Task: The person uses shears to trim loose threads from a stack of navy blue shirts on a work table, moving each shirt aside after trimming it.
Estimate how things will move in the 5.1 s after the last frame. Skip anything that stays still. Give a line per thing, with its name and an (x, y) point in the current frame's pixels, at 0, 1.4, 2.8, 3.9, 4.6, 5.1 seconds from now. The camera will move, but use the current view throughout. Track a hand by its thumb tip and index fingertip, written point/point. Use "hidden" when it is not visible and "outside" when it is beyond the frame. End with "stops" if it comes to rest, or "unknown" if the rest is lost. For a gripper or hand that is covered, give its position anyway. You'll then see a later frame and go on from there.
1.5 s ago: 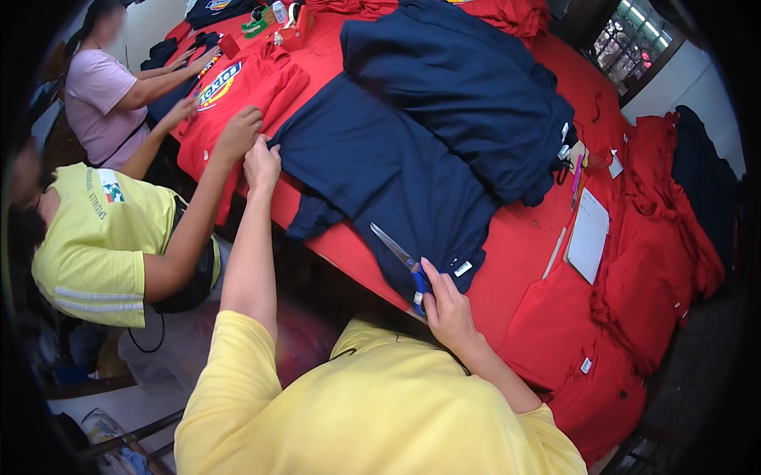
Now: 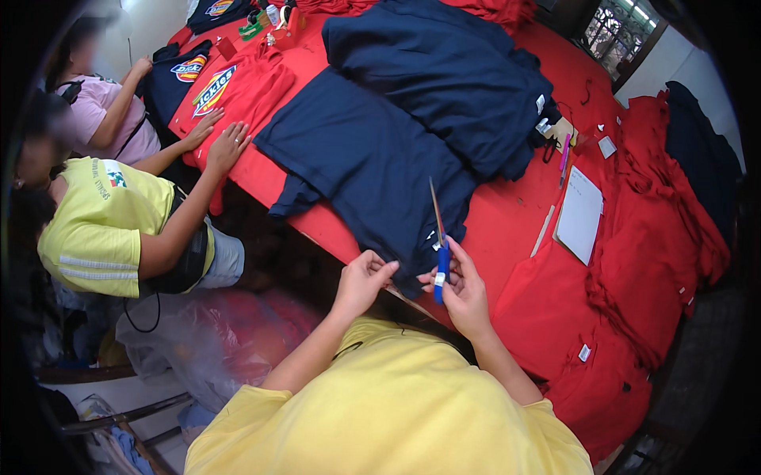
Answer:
blue-handled shears: (442, 243) (415, 268) (414, 252) (402, 240) (381, 216) (373, 209)
navy blue shirt: (366, 172) (366, 145) (366, 150) (362, 140) stops
left hand: (392, 262)/(383, 269) (369, 208)/(370, 192) (380, 229)/(381, 203) (369, 208)/(372, 187) (358, 193)/(360, 172) (345, 183)/(350, 169)
right hand: (438, 283)/(448, 242) (428, 305)/(436, 265) (426, 290)/(423, 255) (415, 275)/(413, 242) (399, 252)/(397, 213) (391, 243)/(388, 207)

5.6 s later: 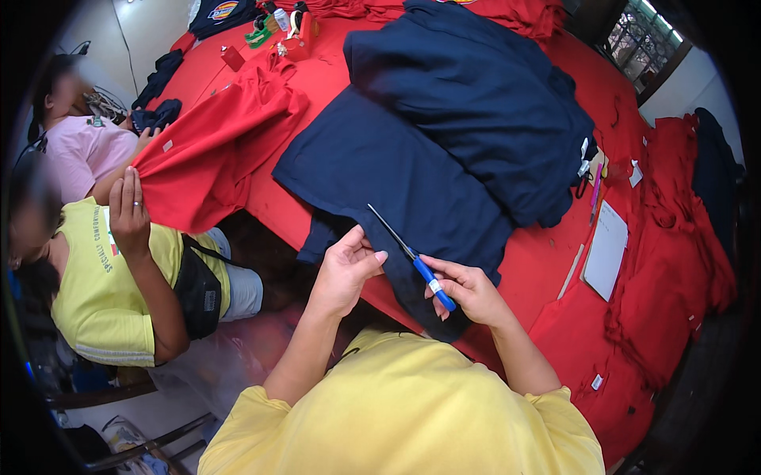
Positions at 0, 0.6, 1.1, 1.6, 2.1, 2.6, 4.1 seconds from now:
blue-handled shears: (414, 258) (435, 227) (446, 230) (417, 264) (404, 254) (389, 245) (358, 209)
navy blue shirt: (392, 190) (399, 193) (405, 196) (397, 192) (394, 190) (391, 183) (386, 169)
left hand: (385, 252)/(387, 225) (394, 246)/(395, 241) (376, 236)/(391, 245) (364, 237)/(364, 231) (370, 238)/(371, 220) (360, 228)/(362, 207) (334, 199)/(331, 171)
right hand: (435, 284)/(422, 259) (421, 272)/(437, 228) (437, 276)/(446, 232) (434, 300)/(433, 260) (423, 287)/(418, 248) (406, 278)/(403, 237) (381, 241)/(372, 204)

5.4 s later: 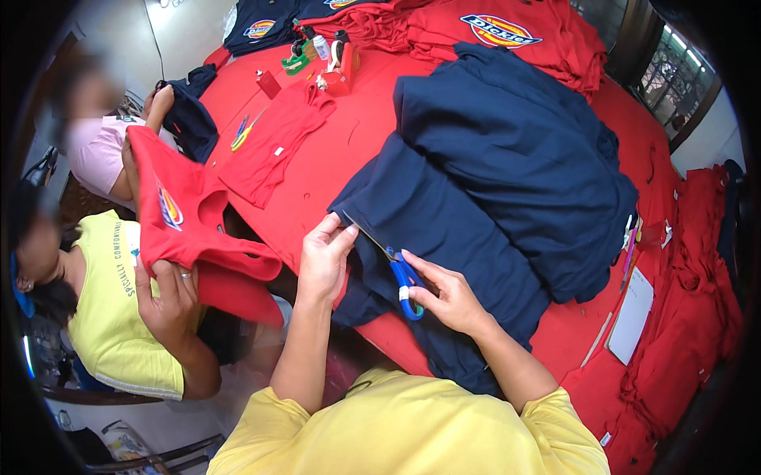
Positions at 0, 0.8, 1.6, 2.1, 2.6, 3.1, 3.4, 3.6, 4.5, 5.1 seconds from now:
blue-handled shears: (392, 256) (391, 244) (395, 240) (391, 236) (392, 237) (396, 235) (397, 236) (399, 234) (393, 240) (393, 240)
left hand: (355, 228)/(358, 207) (363, 233)/(363, 208) (359, 223)/(360, 199) (364, 227)/(365, 202) (361, 223)/(364, 202) (368, 229)/(369, 206) (369, 231)/(370, 206) (371, 231)/(371, 215) (353, 215)/(359, 202) (360, 216)/(359, 199)
right hand: (411, 288)/(406, 251) (411, 276)/(405, 239) (414, 270)/(407, 235) (408, 270)/(405, 231) (408, 273)/(407, 234) (412, 269)/(412, 229) (412, 270)/(410, 230) (416, 265)/(413, 227) (408, 276)/(410, 235) (410, 275)/(408, 235)

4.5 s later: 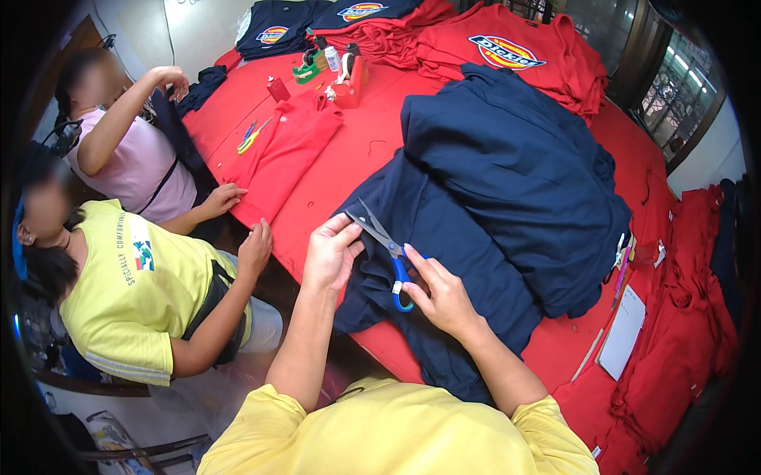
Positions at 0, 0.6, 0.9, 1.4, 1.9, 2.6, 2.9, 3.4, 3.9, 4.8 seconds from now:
blue-handled shears: (394, 249) (393, 249) (397, 247) (530, 324) (573, 377) stops
navy blue shirt: (445, 242) (445, 242) (445, 242) (432, 264) (436, 267) (436, 267) (433, 260) (431, 269) (429, 277) (526, 208)
left hand: (357, 224)/(362, 211) (363, 225)/(363, 209) (368, 228)/(369, 216) (322, 215)/(314, 211) (339, 269)/(335, 266) (387, 158)/(381, 138) (339, 203)/(326, 183) (314, 290)/(301, 272) (415, 361)/(421, 336) (424, 328)/(415, 327)
right hand: (406, 286)/(410, 246) (408, 284)/(408, 246) (413, 277)/(408, 248) (534, 355)/(539, 323) (584, 395)/(586, 385) (527, 333)/(530, 321) (390, 279)/(393, 261) (427, 345)/(427, 331) (445, 393)/(439, 386) (610, 291)/(620, 275)

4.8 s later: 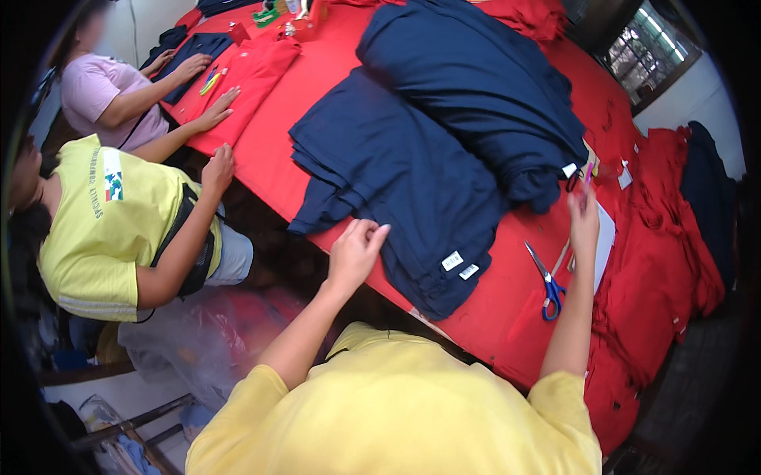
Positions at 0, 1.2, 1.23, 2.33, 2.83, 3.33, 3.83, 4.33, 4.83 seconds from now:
blue-handled shears: (547, 279) (468, 233) (445, 232) (421, 266) (422, 267) (421, 263) (420, 263) (424, 257) (424, 267)
navy blue shirt: (398, 184) (396, 163) stops
left hand: (384, 229)/(375, 231) (356, 125)/(379, 128) (364, 137)/(383, 144) (390, 228)/(393, 208) (392, 228)/(395, 210) (398, 238)/(403, 213) (391, 232)/(398, 210) (400, 236)/(404, 211) (393, 231)/(396, 208)
right hand: (573, 196)/(582, 183) (467, 267)/(468, 232) (458, 270)/(460, 236) (425, 308)/(441, 268) (427, 304)/(439, 265) (426, 304)/(437, 264) (428, 302)/(435, 260) (430, 301)/(439, 256) (440, 306)/(427, 275)

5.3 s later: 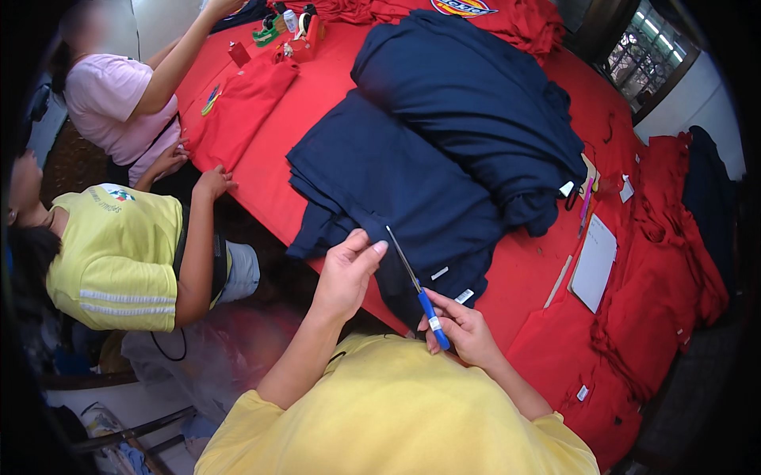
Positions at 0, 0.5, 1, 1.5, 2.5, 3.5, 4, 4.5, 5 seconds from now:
blue-handled shears: (419, 289) (411, 277) (398, 256) (385, 233) (370, 199) (367, 191) (359, 178) stops
navy blue shirt: (397, 188) (395, 184) (391, 181) (388, 174) (387, 164) (391, 161) stops
left hand: (388, 257)/(388, 227) (377, 243)/(377, 215) (368, 226)/(369, 199) (360, 208)/(362, 182) (348, 182)/(351, 155) (333, 159)/(336, 141) (333, 156)/(334, 137) (339, 157)/(336, 133) (326, 143)/(331, 132)
right hand: (432, 326)/(425, 293) (425, 312)/(417, 281) (413, 287)/(408, 257) (398, 266)/(398, 232) (383, 230)/(383, 197) (381, 219)/(379, 190) (373, 207)/(372, 177) stops

